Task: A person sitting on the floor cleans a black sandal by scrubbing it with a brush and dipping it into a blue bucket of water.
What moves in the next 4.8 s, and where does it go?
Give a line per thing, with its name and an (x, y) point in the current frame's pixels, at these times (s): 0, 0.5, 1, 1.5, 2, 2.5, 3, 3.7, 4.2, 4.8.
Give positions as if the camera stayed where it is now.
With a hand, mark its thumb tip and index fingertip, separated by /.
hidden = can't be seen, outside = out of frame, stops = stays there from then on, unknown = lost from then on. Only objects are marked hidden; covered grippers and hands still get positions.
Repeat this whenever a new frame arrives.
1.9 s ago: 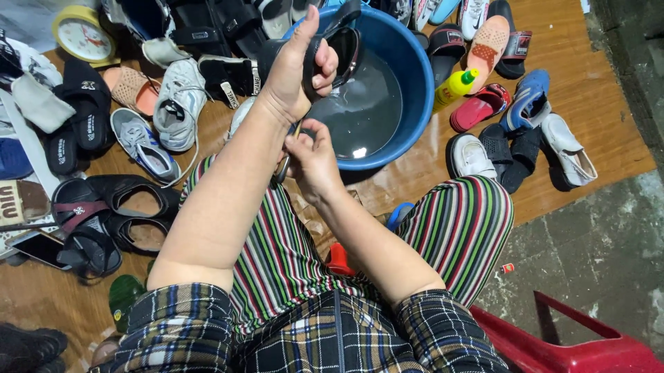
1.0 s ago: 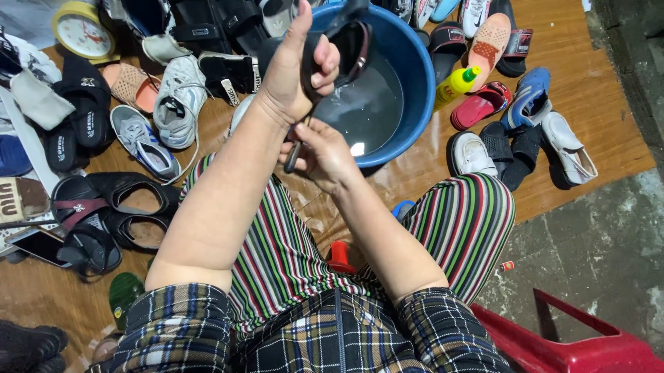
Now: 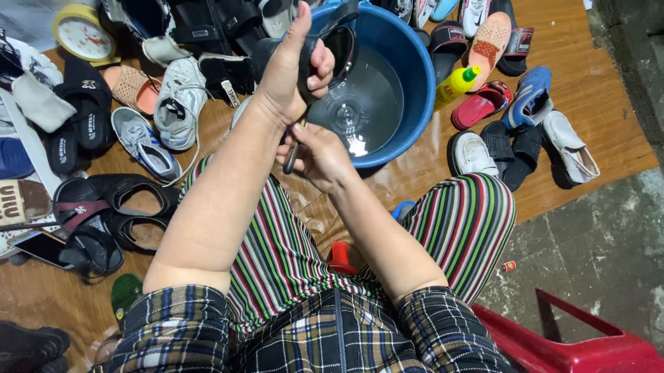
black sandal with maroon strap: (326, 46) (325, 48) (327, 49) (315, 39) (318, 51) (314, 56) (311, 55) (313, 53) (309, 57) (314, 49)
dark toothbrush: (296, 143) (293, 145) (293, 144) (329, 107) (367, 93) (360, 98) (367, 84) (368, 96) (356, 135) (360, 92)
left hand: (298, 9)/(310, 64) (309, 17)/(319, 73) (309, 17)/(320, 74) outside/(282, 37) outside/(267, 45) outside/(274, 45) outside/(269, 42) outside/(268, 42) outside/(266, 44) outside/(278, 34)
right hand: (301, 123)/(294, 131) (302, 126)/(296, 130) (303, 124)/(293, 130) (331, 121)/(325, 109) (376, 114)/(370, 89) (374, 120)/(364, 92) (372, 117)/(370, 97) (377, 122)/(374, 102) (366, 140)/(363, 136) (368, 113)/(364, 93)

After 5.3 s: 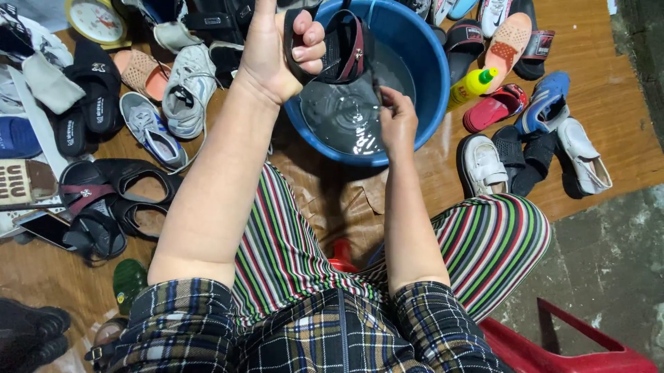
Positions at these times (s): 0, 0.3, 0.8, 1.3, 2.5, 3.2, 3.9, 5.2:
black sandal with maroon strap: (328, 48) (328, 44) (335, 49) (337, 51) (339, 49) (336, 52) (350, 42) (349, 60)
dark toothbrush: (378, 93) (384, 64) (342, 117) (329, 127) (326, 125) (327, 126) (374, 95) (384, 88)
left hand: outside/(294, 32) outside/(296, 34) (317, 10)/(328, 67) (330, 16)/(338, 73) (322, 21)/(336, 79) (341, 37)/(344, 87) (352, 78)/(330, 98) (358, 94)/(348, 96)
right hand: (387, 111)/(384, 89) (380, 101)/(391, 73) (340, 111)/(350, 84) (330, 114)/(336, 92) (324, 118)/(334, 93) (325, 116)/(332, 100) (373, 96)/(385, 69) (368, 99)/(376, 78)

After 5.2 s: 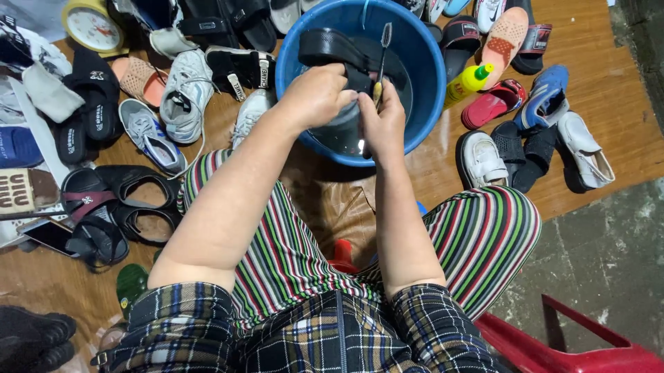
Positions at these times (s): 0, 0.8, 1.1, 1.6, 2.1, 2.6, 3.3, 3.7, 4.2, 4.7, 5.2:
black sandal with maroon strap: (342, 58) (370, 85) (338, 55) (335, 60) (320, 52) (330, 63) (335, 65) (339, 67) (336, 61) (339, 55) (338, 50)
dark toothbrush: (379, 85) (374, 83) (358, 96) (357, 97) (377, 110) (391, 100) (364, 68) (354, 59) (348, 69) (349, 93) (355, 99)
left hand: (353, 92)/(343, 94) (350, 79)/(344, 91) (336, 64)/(327, 79) (328, 64)/(322, 70) (314, 65)/(313, 68) (323, 74)/(318, 76) (321, 72)/(323, 78) (324, 75)/(326, 79) (329, 71)/(329, 76) (329, 64)/(327, 65) (329, 61)/(328, 60)
right hand: (362, 97)/(370, 75) (353, 103)/(368, 84) (345, 114)/(357, 97) (348, 104)/(347, 123) (382, 125)/(382, 122) (391, 116)/(392, 100) (380, 97)/(371, 72) (372, 92)/(364, 70) (354, 104)/(353, 81) (345, 121)/(353, 95) (352, 118)/(363, 91)

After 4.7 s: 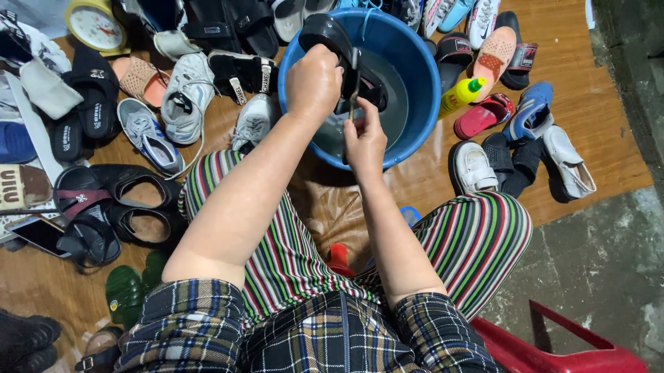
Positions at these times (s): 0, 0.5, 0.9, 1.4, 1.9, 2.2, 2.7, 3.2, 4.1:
black sandal with maroon strap: (347, 60) (345, 56) (340, 51) (338, 50) (333, 48) (333, 45) (344, 53) (350, 69) (360, 89)
dark toothbrush: (354, 97) (359, 103) (362, 104) (369, 113) (368, 108) (376, 107) (364, 94) (354, 93) (388, 70)
left hand: (336, 68)/(334, 69) (336, 66)/(336, 64) (336, 62)/(334, 61) (328, 53)/(327, 56) (318, 46)/(317, 48) (320, 47)/(316, 50) (333, 57)/(330, 58) (340, 76)/(340, 76) (348, 86)/(350, 91)
right hand: (349, 124)/(358, 99) (356, 122)/(367, 96) (358, 120)/(371, 94) (366, 120)/(377, 101) (365, 119)/(377, 100) (371, 117)/(381, 102) (358, 116)/(370, 90) (350, 118)/(361, 86) (397, 111)/(393, 77)

